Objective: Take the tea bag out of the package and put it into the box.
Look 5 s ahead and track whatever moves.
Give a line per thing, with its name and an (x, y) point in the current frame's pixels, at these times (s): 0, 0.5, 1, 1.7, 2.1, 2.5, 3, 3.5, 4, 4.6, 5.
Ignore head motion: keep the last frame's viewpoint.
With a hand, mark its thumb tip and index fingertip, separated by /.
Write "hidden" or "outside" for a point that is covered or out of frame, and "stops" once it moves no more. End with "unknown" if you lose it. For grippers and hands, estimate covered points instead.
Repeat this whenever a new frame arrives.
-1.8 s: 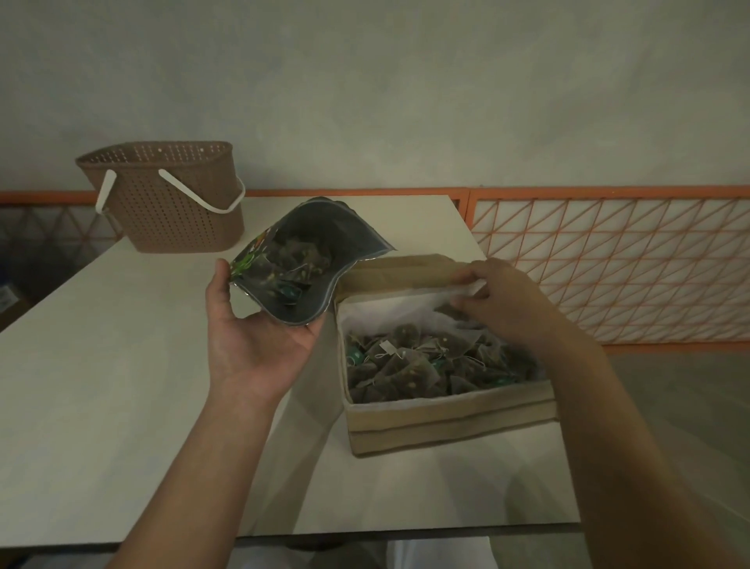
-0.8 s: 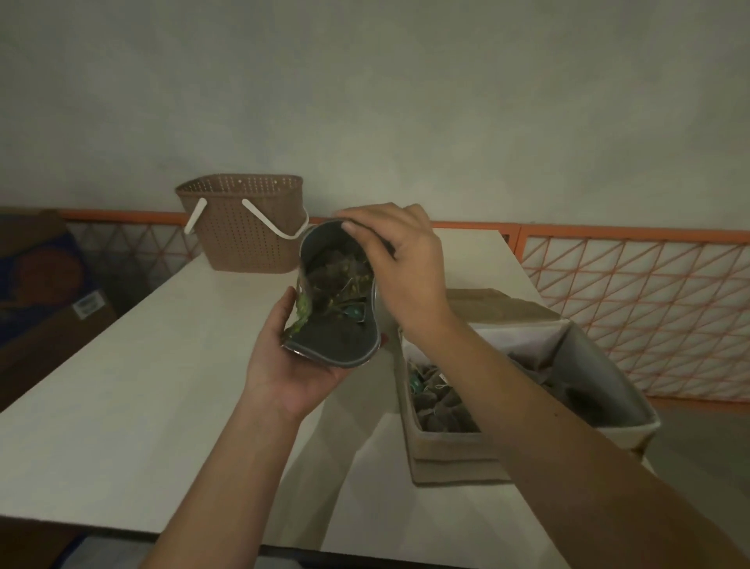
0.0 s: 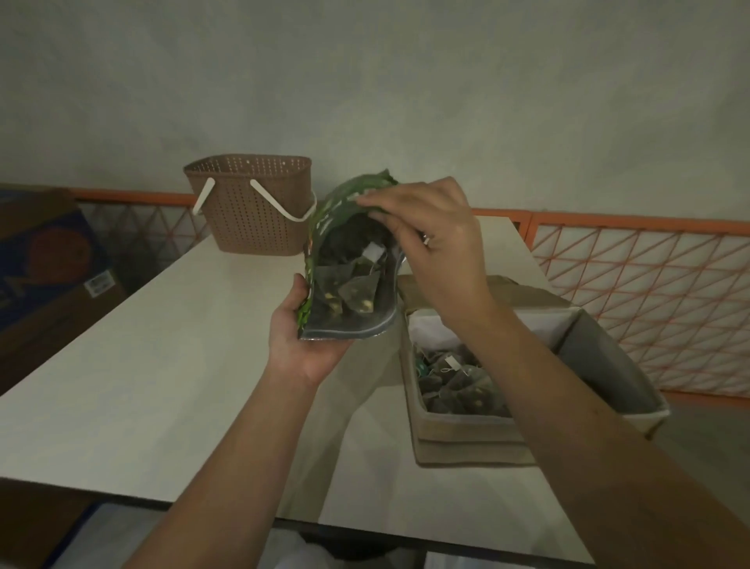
green foil tea pouch: (349, 260) (354, 262) (346, 274) (356, 269) (371, 275) (376, 274) (374, 274) (372, 269) (376, 271) (372, 271) (371, 265)
pyramid tea bag: (361, 293) (363, 312) (361, 307) (380, 307) (396, 280) (493, 307) hidden hidden hidden hidden hidden
pyramid tea bag: (332, 291) (334, 305) (328, 306) (344, 303) (352, 305) (357, 306) (358, 310) (372, 307) (493, 372) (448, 384) hidden
left hand: (310, 274)/(352, 261) (318, 279)/(360, 267) (305, 279)/(355, 263) (322, 283)/(368, 269) (321, 280)/(367, 263) (325, 278)/(365, 262) (324, 278)/(366, 267) (320, 280)/(362, 264) (327, 278)/(364, 262) stops
right hand: (384, 206)/(368, 192) (379, 214)/(364, 198) (402, 258)/(379, 234) (356, 322)/(369, 297) (408, 275)/(420, 276) (493, 300)/(508, 301) (448, 327)/(444, 322) (420, 305)/(415, 306) (495, 302)/(482, 303) (400, 286)/(396, 271) (354, 301)/(358, 296)

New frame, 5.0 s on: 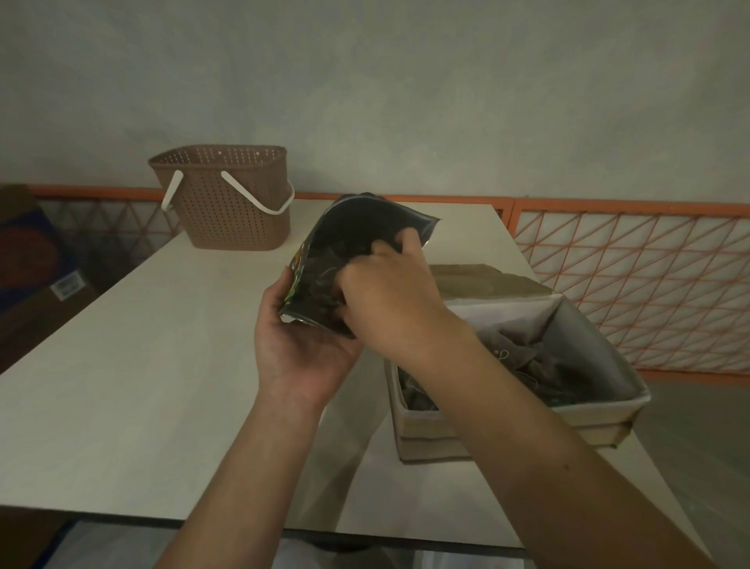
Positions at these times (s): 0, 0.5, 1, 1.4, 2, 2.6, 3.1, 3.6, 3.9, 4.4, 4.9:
green foil tea pouch: (346, 258) (351, 266) (359, 262) (364, 262) (362, 262) (364, 262) (359, 261) stops
pyramid tea bag: hidden (360, 285) (509, 202) (492, 292) hidden hidden hidden hidden hidden hidden hidden
pyramid tea bag: hidden hidden (437, 244) (456, 339) hidden hidden hidden hidden hidden hidden hidden
pyramid tea bag: hidden hidden (354, 283) (354, 305) (353, 304) (442, 294) (458, 372) hidden hidden hidden hidden
left hand: (297, 271)/(341, 258) (305, 270)/(354, 255) (313, 267)/(346, 251) (315, 266)/(348, 251) (311, 269)/(350, 254) (315, 270)/(347, 253) (312, 268)/(342, 253) (311, 268)/(341, 253) (312, 268)/(342, 254) (308, 269)/(344, 250) (292, 267)/(340, 255)
right hand: (329, 296)/(333, 291) (370, 252)/(361, 251) (547, 178)/(533, 173) (508, 269)/(498, 267) (393, 298)/(394, 311) (519, 242)/(508, 251) (483, 294)/(474, 323) (482, 374)/(456, 361) (456, 326)/(461, 327) (424, 255)/(418, 249) (312, 287)/(311, 280)

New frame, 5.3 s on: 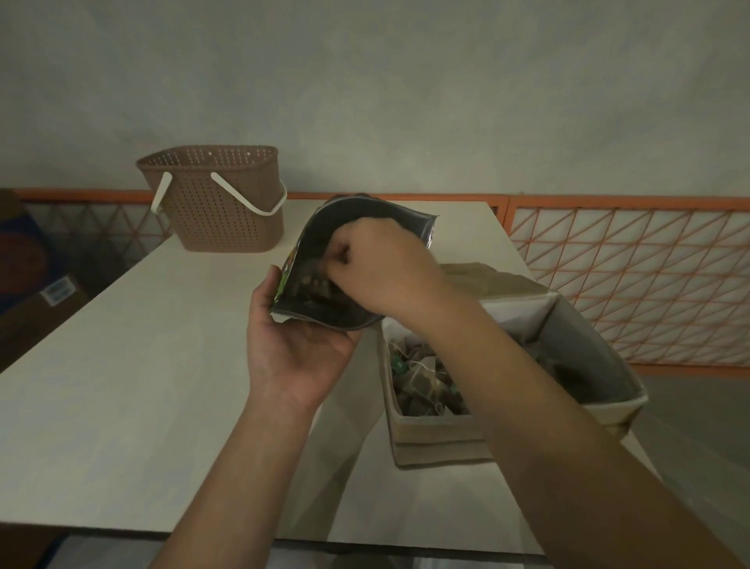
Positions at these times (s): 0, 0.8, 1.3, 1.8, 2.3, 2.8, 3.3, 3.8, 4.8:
green foil tea pouch: (346, 260) (357, 257) (360, 257) (360, 263) (312, 226) (295, 235) (307, 208) (316, 224) (335, 247)
pyramid tea bag: hidden (509, 228) (512, 377) (512, 377) hidden hidden hidden hidden hidden
left hand: (282, 271)/(332, 255) (302, 268)/(341, 252) (306, 267)/(341, 253) (302, 269)/(339, 256) (259, 249)/(280, 247) (242, 223)/(272, 224) (296, 286)/(294, 252) (298, 260)/(303, 250) (258, 246)/(336, 251)
right hand: (325, 254)/(324, 260) (527, 211)/(519, 220) (491, 319)/(490, 294) (437, 236)/(454, 216) (369, 171)/(360, 190) (353, 159)/(354, 125) (355, 132)/(353, 85) (373, 161)/(370, 118) (386, 171)/(386, 128)

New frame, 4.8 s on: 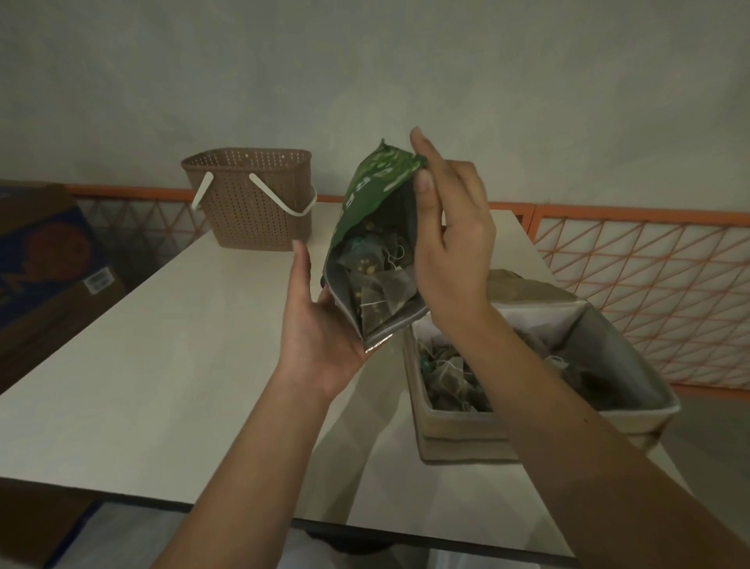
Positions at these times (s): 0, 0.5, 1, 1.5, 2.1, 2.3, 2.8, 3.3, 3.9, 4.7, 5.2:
green foil tea pouch: (375, 246) (374, 272) (382, 268) (402, 258) (410, 258) (411, 259) (408, 259) (406, 259) (407, 258) (411, 260) (413, 261)
pyramid tea bag: (397, 289) (403, 298) (417, 299) (522, 267) hidden hidden hidden hidden hidden hidden hidden
pyramid tea bag: hidden hidden hidden hidden (426, 271) (425, 273) (422, 272) (429, 269) (503, 316) (492, 388) hidden
pyramid tea bag: hidden hidden hidden hidden hidden hidden hidden (401, 273) (458, 276) (460, 378) (481, 376)
left hand: (304, 243)/(373, 251) (344, 252)/(394, 265) (348, 266)/(393, 272) (365, 256)/(410, 256) (370, 259)/(403, 252) (370, 263)/(404, 255) (364, 262)/(400, 257) (364, 262)/(399, 257) (364, 260)/(399, 253) (370, 261)/(404, 255) (373, 262)/(404, 254)
right hand: (430, 176)/(432, 136) (408, 221)/(405, 168) (400, 305)/(411, 278) (532, 248)/(545, 259) (497, 351)/(497, 351) (491, 321)/(491, 346) (438, 334)/(454, 324) (496, 299)/(488, 299) (535, 222)/(519, 222) (526, 316)/(523, 305) (488, 401)/(483, 357)

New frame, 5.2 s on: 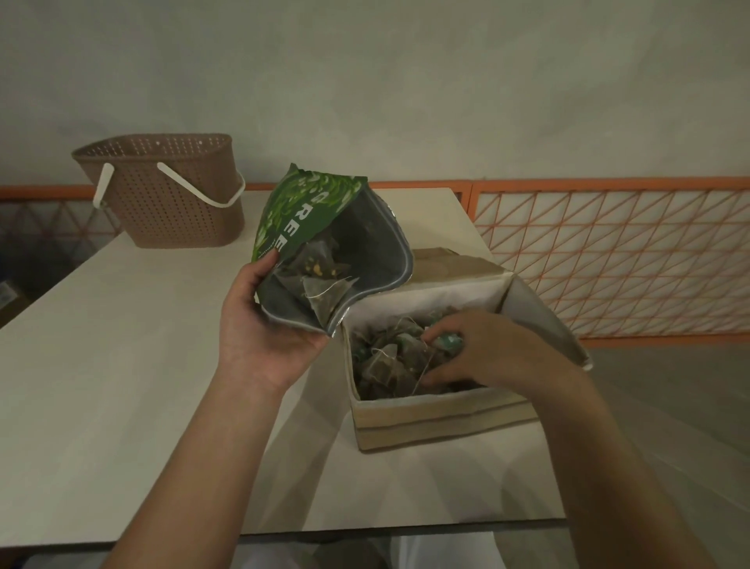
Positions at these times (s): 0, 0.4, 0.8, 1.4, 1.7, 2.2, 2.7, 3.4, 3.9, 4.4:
green foil tea pouch: (330, 246) (330, 246) (326, 245) (323, 240) (316, 236) (316, 236) (309, 238) (291, 233) stops
pyramid tea bag: (412, 358) (436, 340) (412, 345) hidden hidden hidden hidden hidden hidden hidden
pyramid tea bag: (326, 297) (324, 295) (321, 295) (318, 298) (429, 249) (405, 351) hidden hidden hidden hidden
pyramid tea bag: hidden hidden hidden hidden (298, 256) (301, 256) (295, 257) (299, 262) (393, 244) (369, 337)
left hand: (285, 252)/(322, 240) (285, 253)/(319, 236) (280, 253)/(311, 236) (277, 258)/(322, 246) (270, 249)/(311, 227) (271, 251)/(309, 230) (268, 251)/(311, 233) (251, 249)/(295, 231) (247, 247)/(286, 226) (244, 249)/(285, 229)
right hand: (419, 383)/(415, 339) (454, 301)/(448, 296) (428, 318)/(440, 342) (316, 300)/(324, 293) (431, 239)/(432, 243) (402, 307)/(405, 301) (359, 259)/(354, 248) (304, 266)/(289, 242) (390, 242)/(398, 235) (368, 324)/(368, 327)

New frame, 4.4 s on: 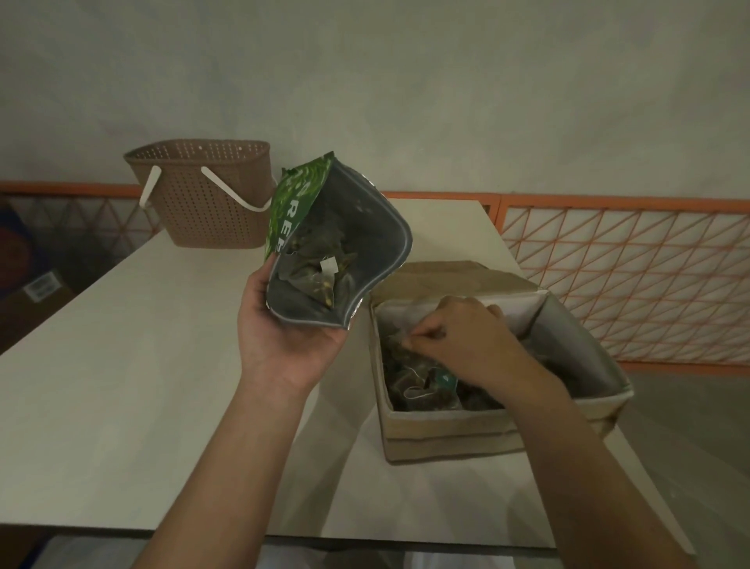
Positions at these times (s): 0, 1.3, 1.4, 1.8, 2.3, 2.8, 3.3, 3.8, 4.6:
pyramid tea bag: hidden (380, 264) (420, 260) (437, 329) hidden hidden hidden hidden hidden
pyramid tea bag: hidden hidden hidden hidden hidden hidden (339, 266) (448, 313) (425, 356)
right hand: (401, 335)/(400, 338) (391, 263)/(389, 258) (427, 259)/(427, 255) (447, 309)/(441, 305) (397, 253)/(386, 236) (315, 280)/(310, 256) (337, 259)/(346, 253) (440, 292)/(442, 294) (410, 366)/(398, 355)

